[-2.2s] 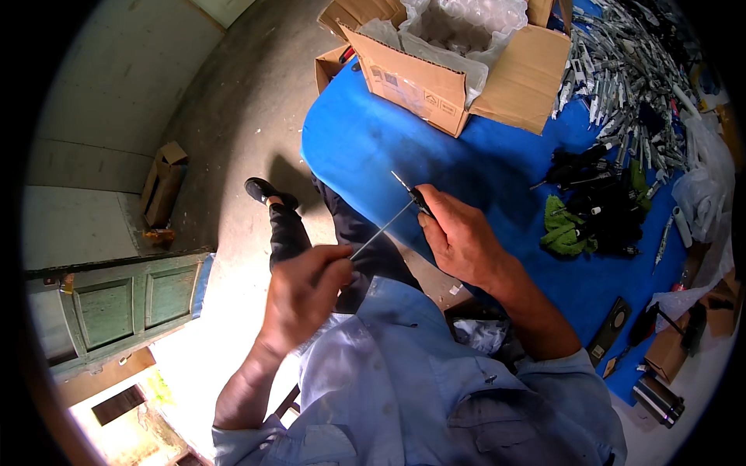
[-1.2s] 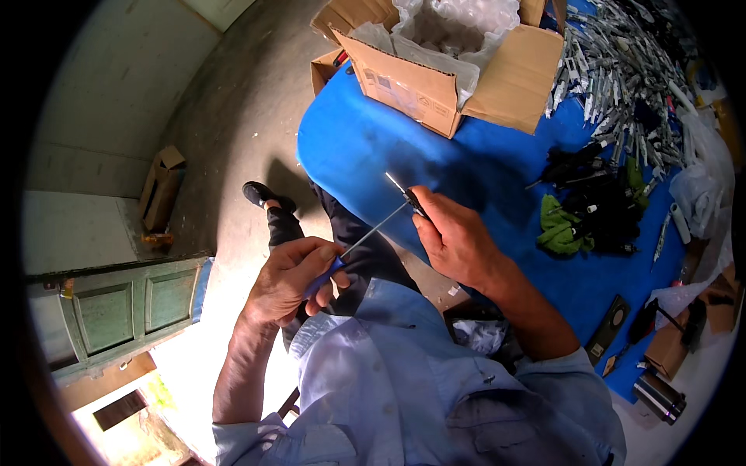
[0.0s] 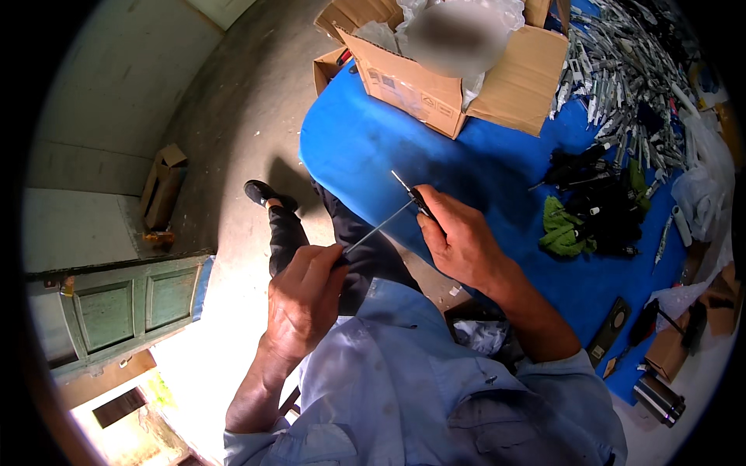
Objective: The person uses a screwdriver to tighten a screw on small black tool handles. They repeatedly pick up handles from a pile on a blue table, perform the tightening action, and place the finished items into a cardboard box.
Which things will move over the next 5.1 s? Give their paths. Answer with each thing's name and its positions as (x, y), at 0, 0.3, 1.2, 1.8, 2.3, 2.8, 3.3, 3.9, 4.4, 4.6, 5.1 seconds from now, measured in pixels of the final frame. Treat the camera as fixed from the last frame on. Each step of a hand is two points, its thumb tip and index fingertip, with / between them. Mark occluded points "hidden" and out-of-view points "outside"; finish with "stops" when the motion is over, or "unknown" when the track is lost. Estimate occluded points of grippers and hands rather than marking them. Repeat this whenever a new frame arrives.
blue-handled screwdriver: (349, 250) (347, 256) (346, 246) (350, 235) (348, 229) (364, 229) (364, 226) (356, 222) (356, 225) stops
black tool handle casing: (422, 203) (420, 205) (418, 200) (420, 195) (424, 197) (436, 198) stops
left hand: (339, 272)/(337, 252) (334, 250)/(345, 254) (333, 273)/(327, 245) (323, 261)/(323, 251) (312, 239)/(318, 224) (347, 260)/(344, 234) (334, 230)/(331, 214) (332, 231)/(326, 211) (331, 243)/(331, 227) stops
right hand: (423, 218)/(419, 193) (422, 219)/(419, 195) (416, 216)/(416, 186) (420, 210)/(414, 191) (423, 207)/(417, 187) (427, 201)/(423, 186) (430, 204)/(428, 179) stops

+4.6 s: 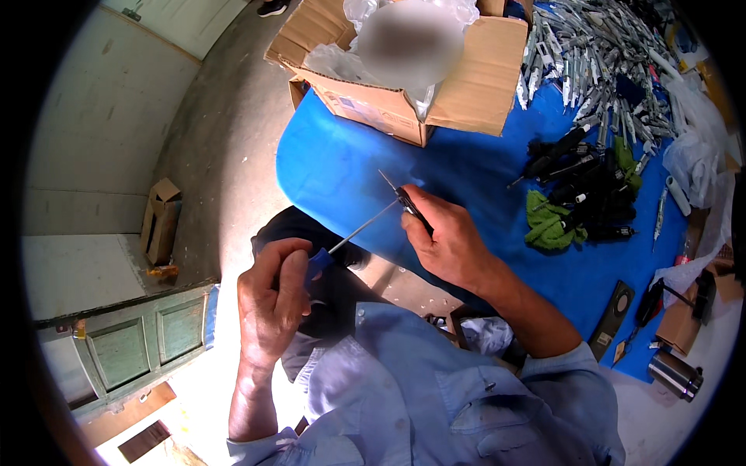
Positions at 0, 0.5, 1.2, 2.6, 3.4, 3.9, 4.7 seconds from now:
blue-handled screwdriver: (331, 252) (334, 253) (332, 254) (333, 252) (335, 257) (323, 252) (348, 251)
black tool handle casing: (415, 211) (416, 211) (417, 210) (418, 211) (418, 210) (423, 206) (430, 206)
left hand: (309, 262)/(307, 250) (312, 266)/(312, 252) (310, 265)/(315, 256) (309, 259)/(314, 247) (322, 270)/(318, 249) (301, 254)/(311, 248) (339, 278)/(334, 249)
right hand: (408, 218)/(404, 190) (408, 217)/(403, 190) (408, 216)/(402, 188) (407, 215)/(403, 187) (406, 216)/(402, 186) (409, 214)/(403, 189) (417, 204)/(402, 191)

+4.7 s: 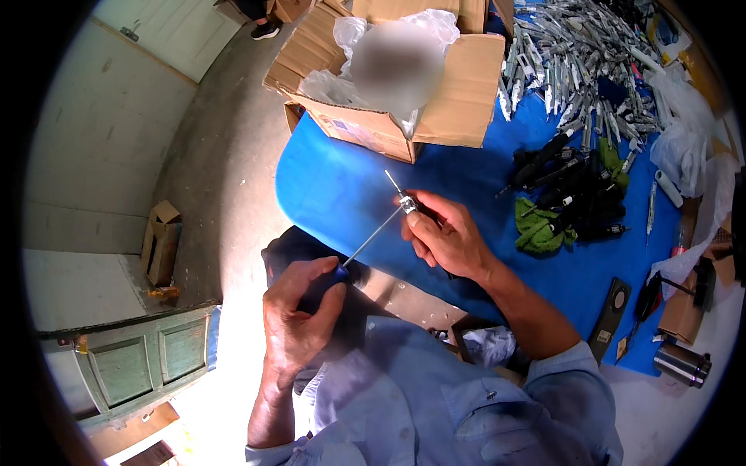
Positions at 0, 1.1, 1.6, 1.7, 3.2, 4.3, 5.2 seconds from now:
blue-handled screwdriver: (346, 263) (340, 266) (340, 264) (339, 264) (330, 262) (322, 249) (392, 194)
left hand: (339, 290)/(333, 262) (329, 291)/(327, 264) (328, 288)/(328, 262) (328, 289)/(327, 262) (318, 283)/(312, 261) (312, 254)/(316, 248) (391, 216)/(387, 206)

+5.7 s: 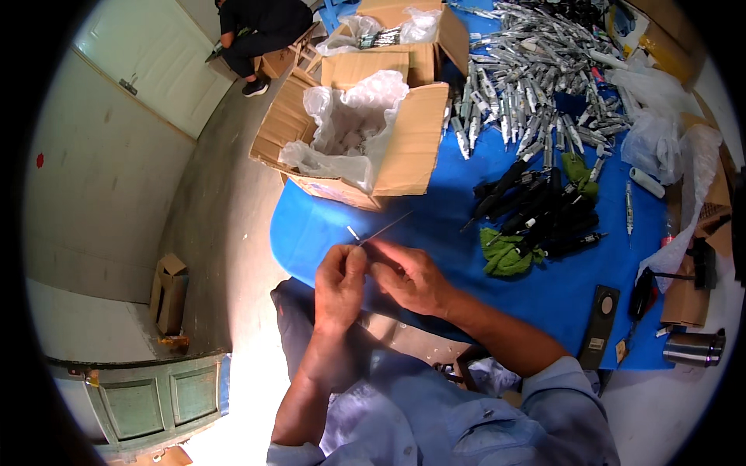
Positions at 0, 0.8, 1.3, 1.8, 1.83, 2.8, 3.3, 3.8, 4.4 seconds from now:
black tool handle casing: (388, 267) (397, 273) (400, 274) (392, 285) (393, 289) (384, 278) (385, 277) (383, 273) (361, 280)
left hand: (357, 248)/(363, 262) (308, 141)/(303, 153) (324, 99)/(325, 94) (347, 246)/(348, 248) (350, 248)/(352, 251) (326, 236)/(342, 251) (328, 235)/(345, 249) (333, 236)/(351, 252) (352, 283)/(354, 288)
right hand: (374, 269)/(368, 241) (377, 249)/(363, 242) (381, 248)/(365, 243) (380, 267)/(357, 265) (379, 270)/(357, 269) (380, 289)/(368, 292) (380, 287)/(356, 277) (381, 283)/(365, 269) (353, 291)/(347, 267)

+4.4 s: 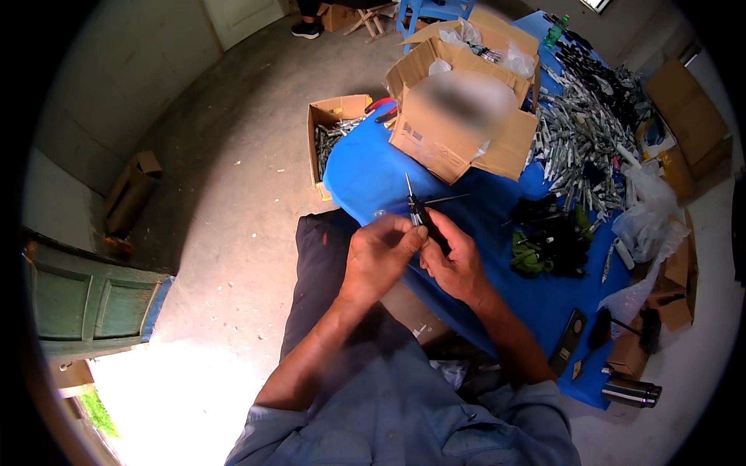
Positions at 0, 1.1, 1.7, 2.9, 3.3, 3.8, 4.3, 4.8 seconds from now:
black tool handle casing: (430, 231) (391, 245) (391, 247) (410, 247) (449, 246) (453, 280) (553, 309) (681, 333)
inner motor core with metal shaft: hidden hidden hidden (350, 248) (343, 240) (338, 240) (336, 229) (330, 224)
left hand: (424, 230)/(416, 237) (376, 256)/(368, 265) (376, 256)/(369, 267) (362, 269)/(346, 279) (352, 254)/(337, 266) (345, 252)/(335, 258) (342, 237)/(333, 245) (338, 238)/(337, 238)
right hand: (421, 238)/(414, 216) (385, 253)/(372, 230) (386, 247)/(367, 233) (409, 241)/(395, 226) (444, 249)/(440, 235) (448, 287)/(460, 268) (556, 318)/(577, 301) (682, 331)/(692, 325)

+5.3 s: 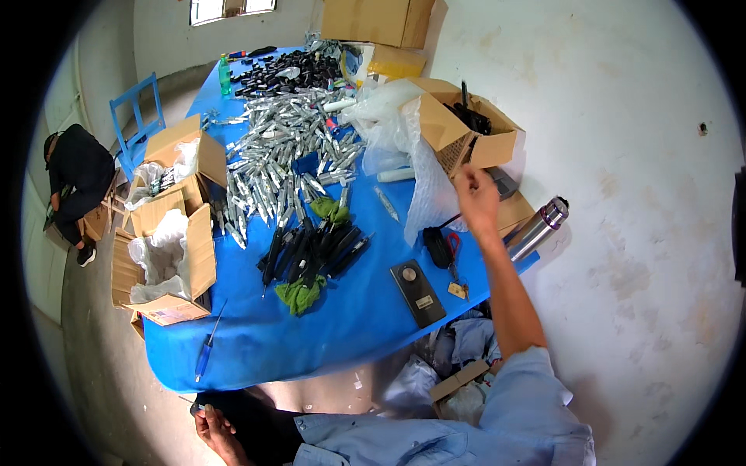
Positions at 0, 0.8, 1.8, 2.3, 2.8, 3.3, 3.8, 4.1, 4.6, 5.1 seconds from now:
inner motor core with metal shaft: (197, 407) hidden (254, 399) (253, 396) (252, 286) (180, 167) (166, 178) (167, 183) (165, 182) hidden
left hand: (208, 408)/(211, 412) (219, 413)/(218, 419) (268, 410)/(259, 412) (250, 413)/(249, 413) (173, 385)/(186, 390) (157, 348)/(155, 351) (164, 353)/(160, 355) (163, 353)/(161, 355) (160, 349)/(158, 354) (153, 352)/(156, 352)
right hand: (462, 176)/(466, 170) (319, 331)/(312, 321) (259, 383)/(245, 375) (271, 379)/(268, 377) (282, 284)/(281, 285) (206, 160)/(211, 165) (181, 167)/(184, 168) (184, 174)/(188, 174) (186, 155)/(189, 152) (299, 233)/(297, 224)

